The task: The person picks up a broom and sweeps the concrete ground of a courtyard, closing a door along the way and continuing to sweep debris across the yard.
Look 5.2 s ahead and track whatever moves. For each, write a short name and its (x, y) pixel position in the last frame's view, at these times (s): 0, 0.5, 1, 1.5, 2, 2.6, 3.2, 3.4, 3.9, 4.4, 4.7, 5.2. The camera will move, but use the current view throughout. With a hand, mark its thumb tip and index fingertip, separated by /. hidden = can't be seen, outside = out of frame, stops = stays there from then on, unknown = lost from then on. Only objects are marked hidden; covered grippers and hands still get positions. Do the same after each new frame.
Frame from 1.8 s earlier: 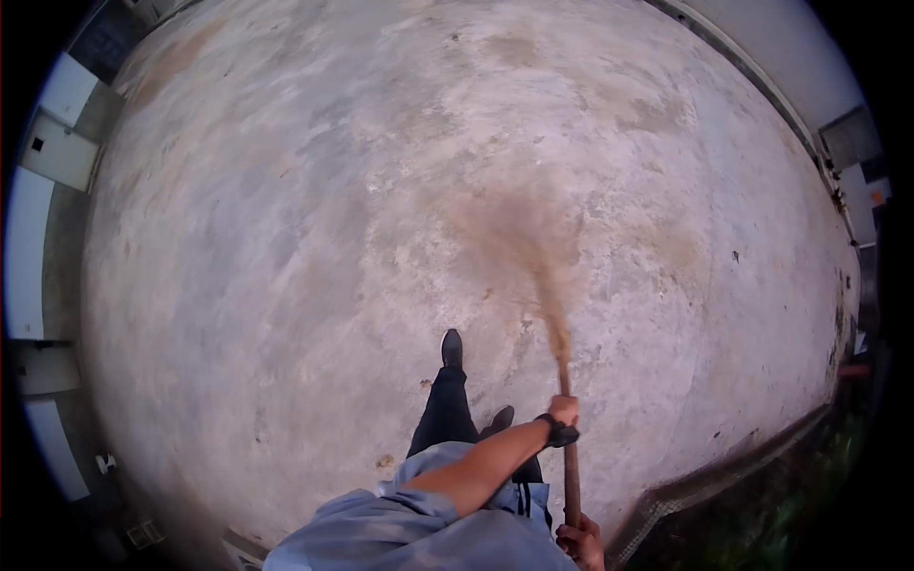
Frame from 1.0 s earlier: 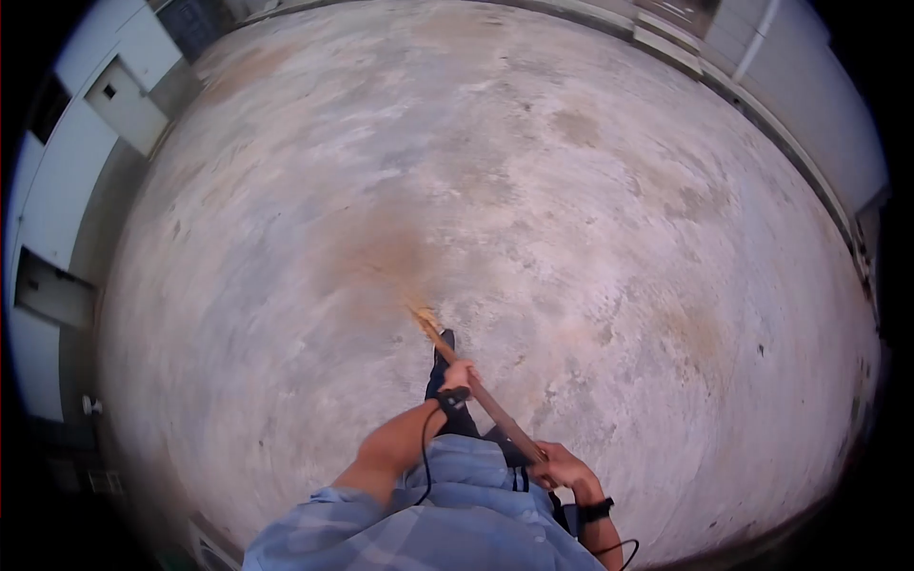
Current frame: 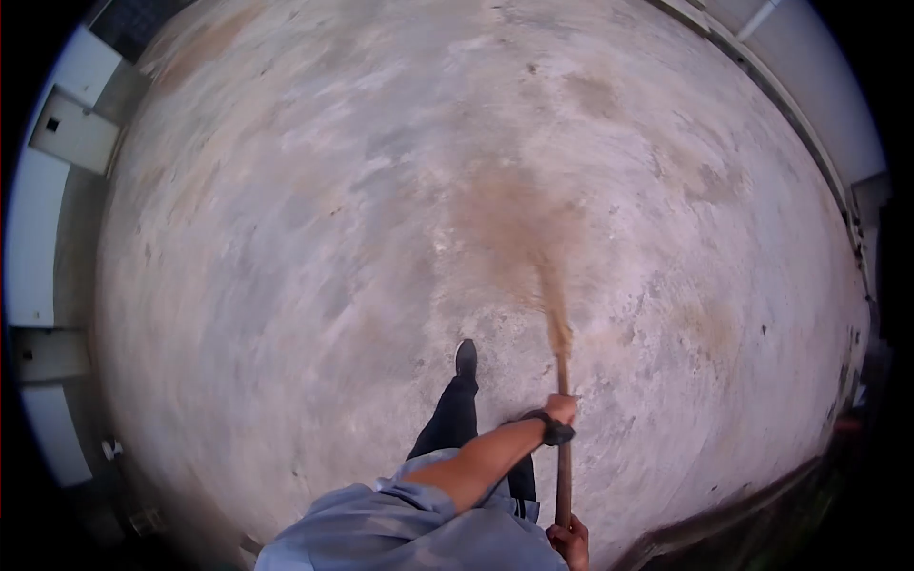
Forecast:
twig broom with wooden handle: (560, 340) (598, 319) (433, 224) (600, 186) (717, 193) (534, 22) (653, 88) (691, 97) (562, 6) outside (608, 16) outside
left hand: (569, 413)/(566, 414) (601, 392)/(597, 393) (430, 235)/(430, 245) (607, 258)/(605, 262) (704, 262)/(701, 262) (541, 68)/(537, 67) (651, 141)/(649, 142) (689, 156)/(687, 155) (581, 53)/(579, 54) (539, 29)/(537, 32) (615, 47)/(615, 48) (615, 16)/(613, 16)
right hand: (555, 526)/(558, 518) (572, 530)/(578, 516) (524, 312)/(529, 312) (680, 319)/(669, 313) (703, 275)/(702, 275) (595, 66)/(593, 68) (644, 102)/(646, 107) (673, 96)/(675, 102) (634, 45)/(626, 45) outside outside/(602, 3) outside

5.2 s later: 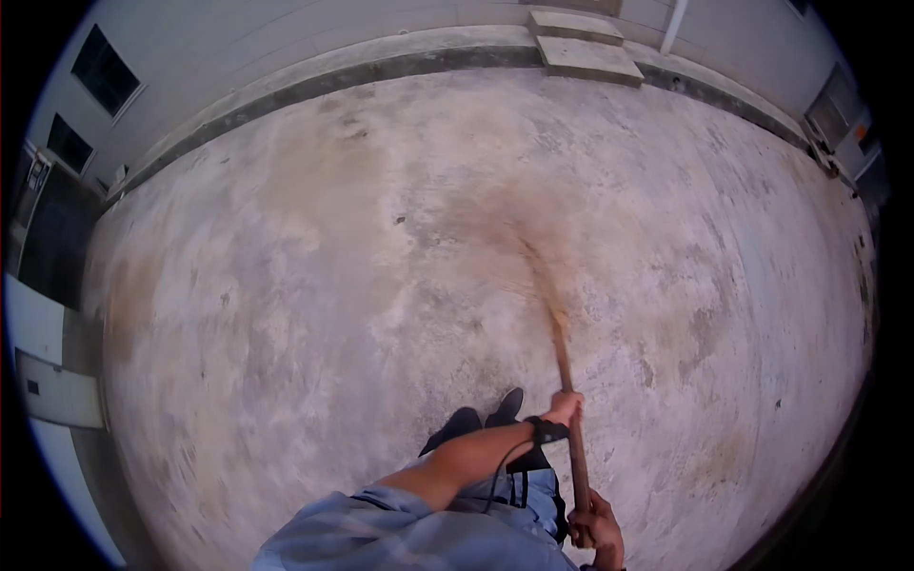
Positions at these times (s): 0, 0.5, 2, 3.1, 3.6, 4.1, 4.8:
twig broom with wooden handle: (557, 321) (331, 273) (403, 127) (601, 122) (510, 54) (569, 43) (709, 107)
left hand: (583, 397)/(580, 399) (375, 304)/(372, 306) (418, 165)/(415, 166) (605, 174)/(602, 174) (514, 84)/(512, 84) (576, 72)/(574, 72) (699, 133)/(698, 131)
right hand: (572, 519)/(574, 499) (401, 334)/(405, 333) (452, 150)/(452, 154) (590, 168)/(594, 172) (554, 70)/(552, 74) (609, 53)/(606, 57) (689, 81)/(689, 86)

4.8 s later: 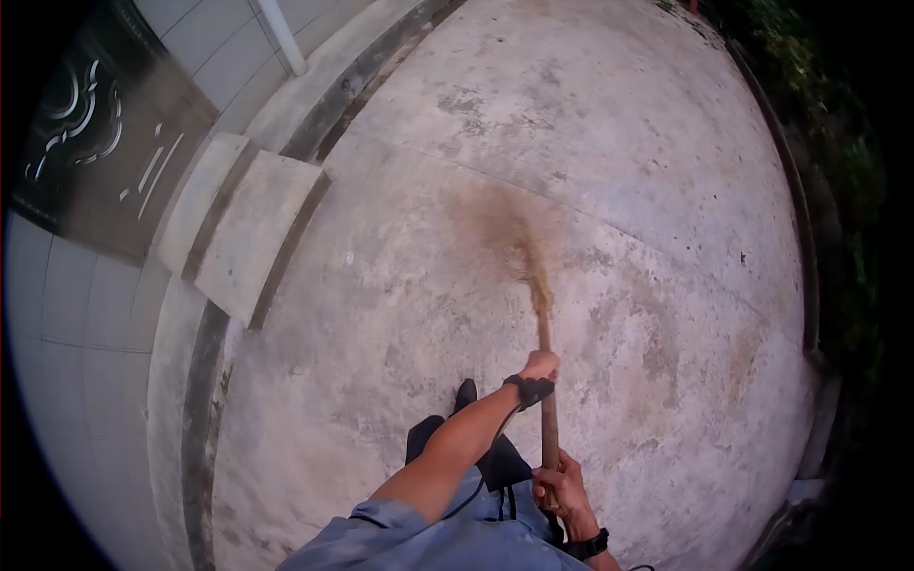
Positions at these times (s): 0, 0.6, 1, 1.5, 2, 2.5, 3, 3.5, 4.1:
twig broom with wooden handle: (541, 303) (501, 128) (506, 39) outside outside outside outside outside outside
left hand: (559, 362)/(556, 366) (507, 173)/(503, 180) (516, 77)/(510, 79) (511, 18)/(509, 19) outside outside outside outside outside
right hand: (541, 476)/(543, 467) (608, 249)/(587, 245) (627, 70)/(620, 74) outside outside outside outside outside outside

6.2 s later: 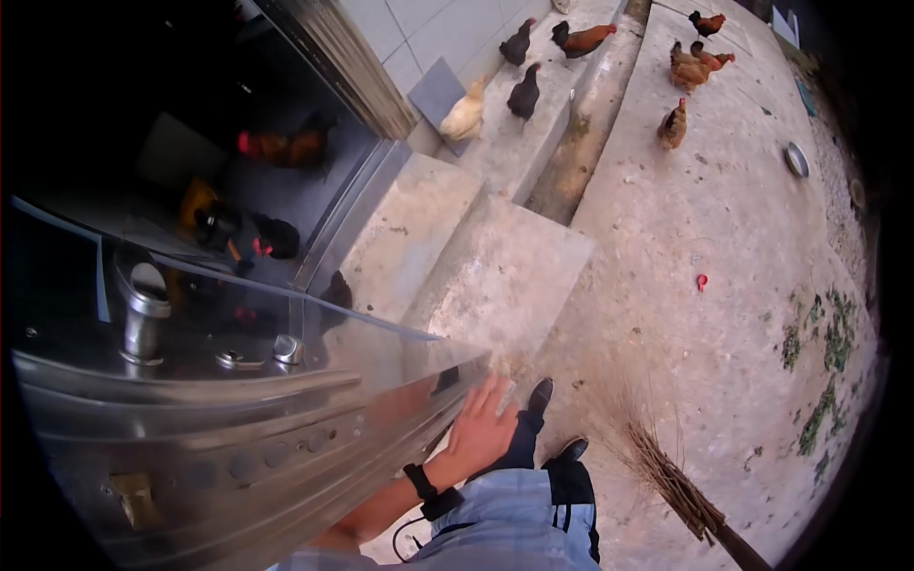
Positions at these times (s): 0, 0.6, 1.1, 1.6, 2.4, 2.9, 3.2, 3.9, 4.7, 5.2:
twig broom with wooden handle: hidden (695, 539) outside outside outside outside outside outside outside outside
stainless steel door: hidden (201, 436) (181, 447) (177, 406) (184, 398) (184, 405) (180, 404) (216, 453) (281, 198) (281, 198)

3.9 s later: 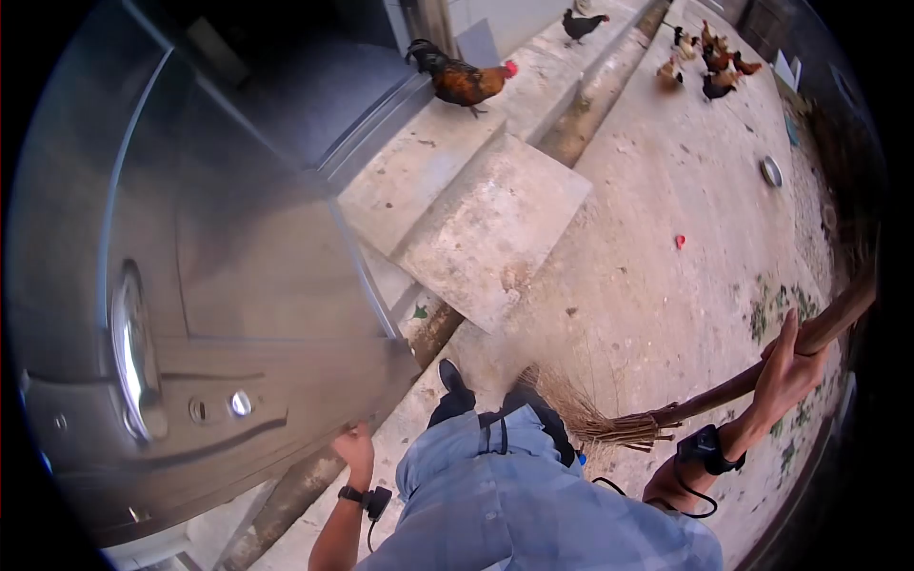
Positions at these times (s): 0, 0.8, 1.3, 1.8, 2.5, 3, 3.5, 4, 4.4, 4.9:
twig broom with wooden handle: (650, 424) (711, 441) (750, 411) (720, 306) (497, 133) (490, 322) (650, 266) (715, 212) (632, 325) (588, 439)
stainless steel door: (214, 293) (343, 80) stops
left hand: (359, 421)/(355, 423) (590, 380)/(590, 383) (698, 452)/(698, 448) (739, 297)/(756, 329) (537, 138)/(536, 151) (480, 304)/(487, 310) (669, 266)/(668, 272) (732, 223)/(726, 229) (655, 310)/(651, 320) (570, 413)/(572, 426)
right hand: (797, 314)/(799, 329) (827, 423)/(826, 428) unknown

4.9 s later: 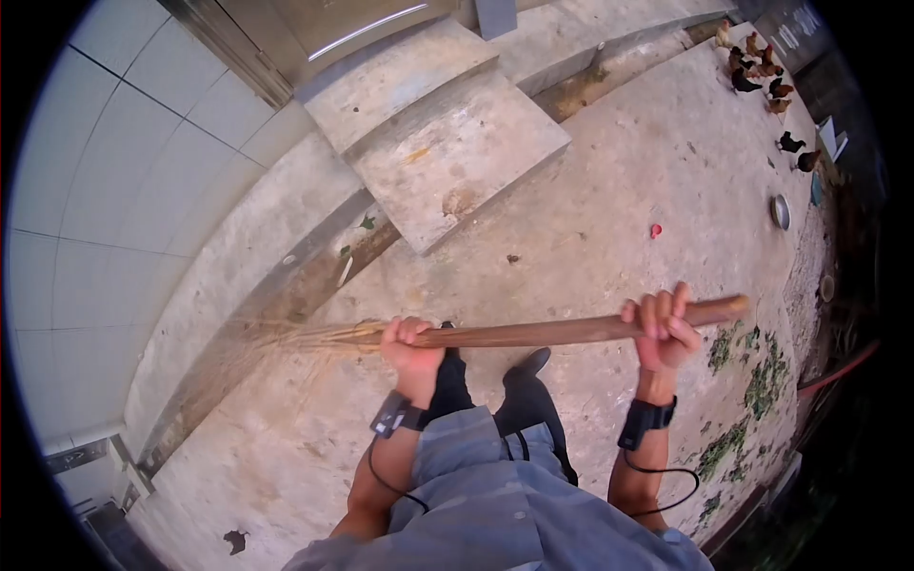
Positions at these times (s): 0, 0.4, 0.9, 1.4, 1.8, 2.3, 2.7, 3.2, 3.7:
twig broom with wooden handle: (374, 337) (705, 303) (771, 362) (778, 336) (791, 397) (775, 442) (789, 460) (793, 470) (801, 423)
pile of green leaves: (754, 383) (754, 383) (754, 383) (754, 383) (754, 383) (754, 383) (818, 442) (820, 458) (822, 449)
left hand: (401, 319)/(400, 337) (674, 307)/(664, 311) (730, 358)/(724, 356) (730, 326)/(726, 325) (753, 397)/(752, 395) (747, 451)/(747, 449) (764, 474)/(763, 472) (776, 481)/(777, 479) (771, 408)/(771, 407)
right hand: (677, 323)/(683, 320) (745, 484)/(745, 490) (759, 527)/(755, 531) (784, 472)/(782, 474) (775, 528)/(775, 529) (766, 544)/(766, 547) (790, 532)/(787, 537) (777, 550)/(775, 552) (806, 478)/(805, 480)

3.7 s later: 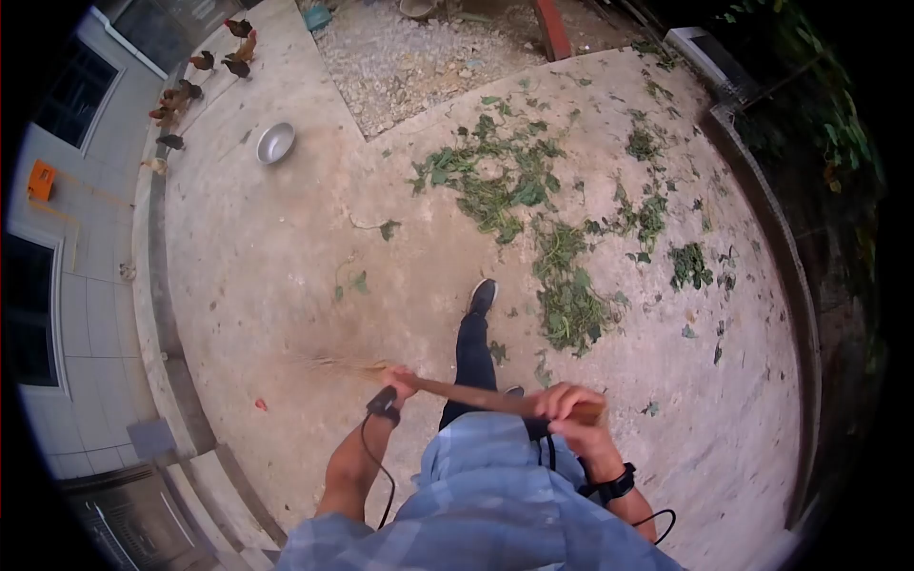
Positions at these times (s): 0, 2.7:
twig broom with wooden handle: (386, 373) (512, 238)
pile of green leaves: (536, 221) (649, 135)
left hand: (400, 364)/(398, 367) (490, 290)/(486, 288)
right hand: (562, 418)/(577, 410) (335, 427)/(327, 432)

